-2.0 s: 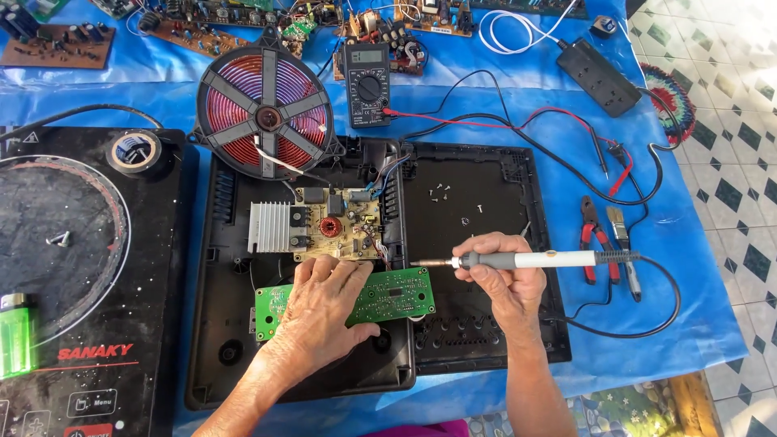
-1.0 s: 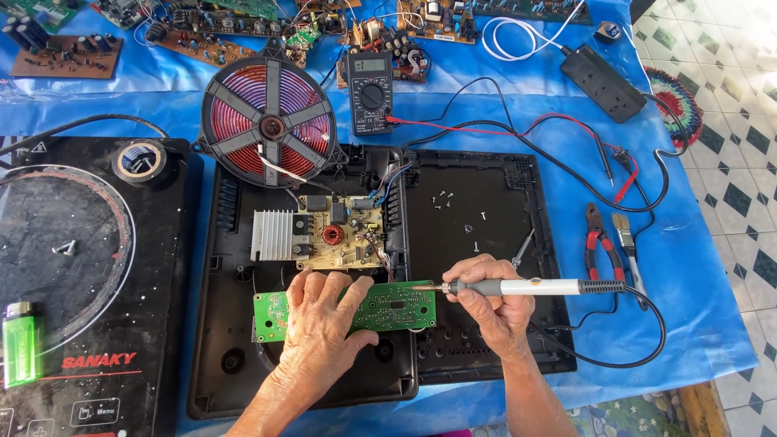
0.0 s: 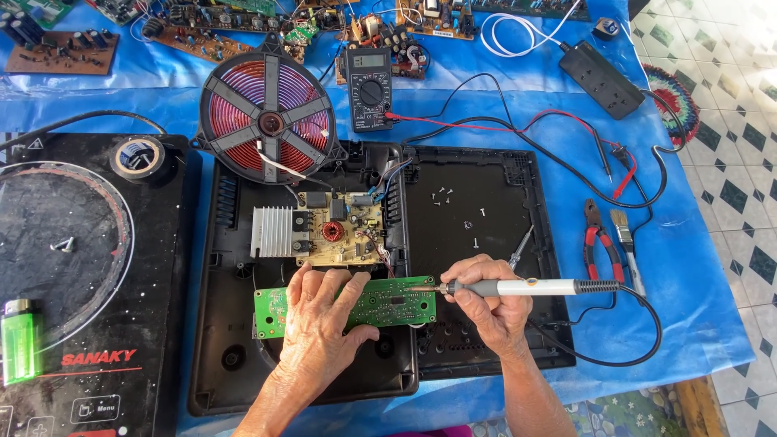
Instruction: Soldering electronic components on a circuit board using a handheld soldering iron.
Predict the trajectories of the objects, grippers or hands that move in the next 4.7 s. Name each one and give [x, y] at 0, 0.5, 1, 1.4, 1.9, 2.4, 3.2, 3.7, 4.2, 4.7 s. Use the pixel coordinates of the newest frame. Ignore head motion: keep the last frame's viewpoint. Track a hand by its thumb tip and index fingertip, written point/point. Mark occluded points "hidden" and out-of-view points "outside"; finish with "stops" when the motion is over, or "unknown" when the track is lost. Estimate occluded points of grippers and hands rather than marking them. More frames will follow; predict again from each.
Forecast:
white and grey soldering iron: [511, 288] [507, 290] [507, 292] [499, 297] [500, 297] [499, 299] [519, 297] [519, 293] [515, 298] [510, 302]
right hand: [460, 288]/[464, 280] [455, 290]/[459, 281] [455, 290]/[459, 281] [446, 294]/[449, 284] [447, 296]/[450, 286] [447, 299]/[448, 289] [468, 292]/[468, 288] [469, 292]/[470, 288] [465, 295]/[467, 289] [459, 299]/[463, 292]

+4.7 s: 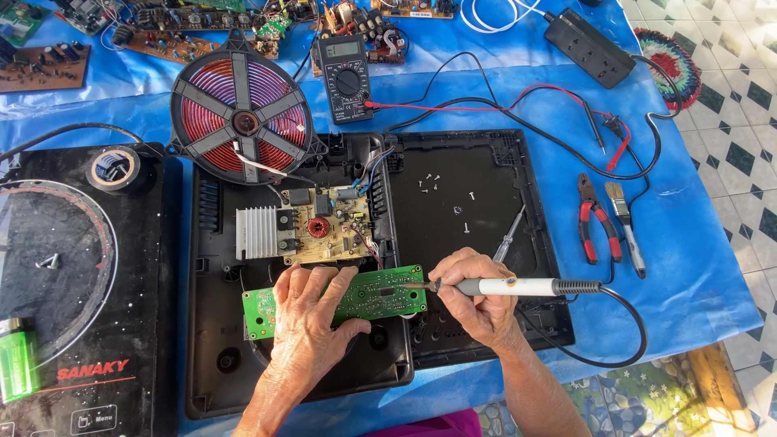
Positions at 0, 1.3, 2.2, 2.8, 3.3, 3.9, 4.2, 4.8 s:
white and grey soldering iron: [495, 286] [491, 302] [494, 297] [490, 307] [497, 299] stops
right hand: [444, 287]/[448, 280] [436, 300]/[440, 292] [441, 296]/[444, 289] [436, 300]/[440, 295] [443, 294]/[447, 290] stops

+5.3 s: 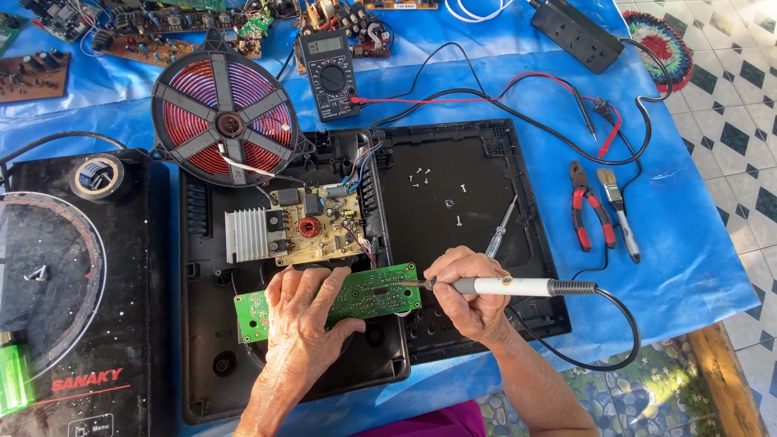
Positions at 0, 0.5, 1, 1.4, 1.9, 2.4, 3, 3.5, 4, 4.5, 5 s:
white and grey soldering iron: [492, 285] [499, 285] [489, 300] [504, 287] [500, 288] [500, 289] [507, 285] [500, 288] [505, 283] [511, 279] [504, 282]
right hand: [440, 282]/[444, 282] [445, 277]/[451, 278] [435, 289]/[439, 283] [448, 278]/[454, 276] [444, 281]/[452, 276] [445, 284]/[448, 278] [453, 277]/[459, 274] [446, 280]/[451, 275] [451, 275]/[458, 273] [457, 271]/[462, 271] [450, 273]/[456, 275]

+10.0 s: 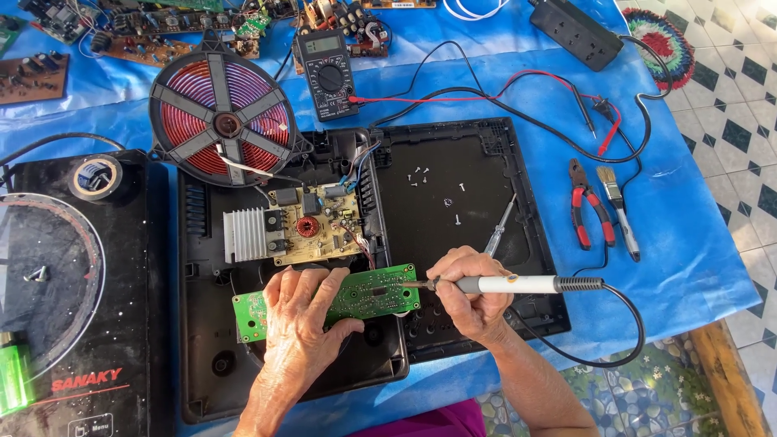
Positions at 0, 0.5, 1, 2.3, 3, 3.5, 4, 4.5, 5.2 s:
right hand: [443, 279]/[450, 280] [442, 280]/[448, 279] [439, 281]/[457, 275] [436, 282]/[441, 283] [440, 280]/[446, 280] [436, 282]/[440, 280] [433, 282]/[437, 281] [435, 280]/[441, 280] [430, 287]/[433, 284]

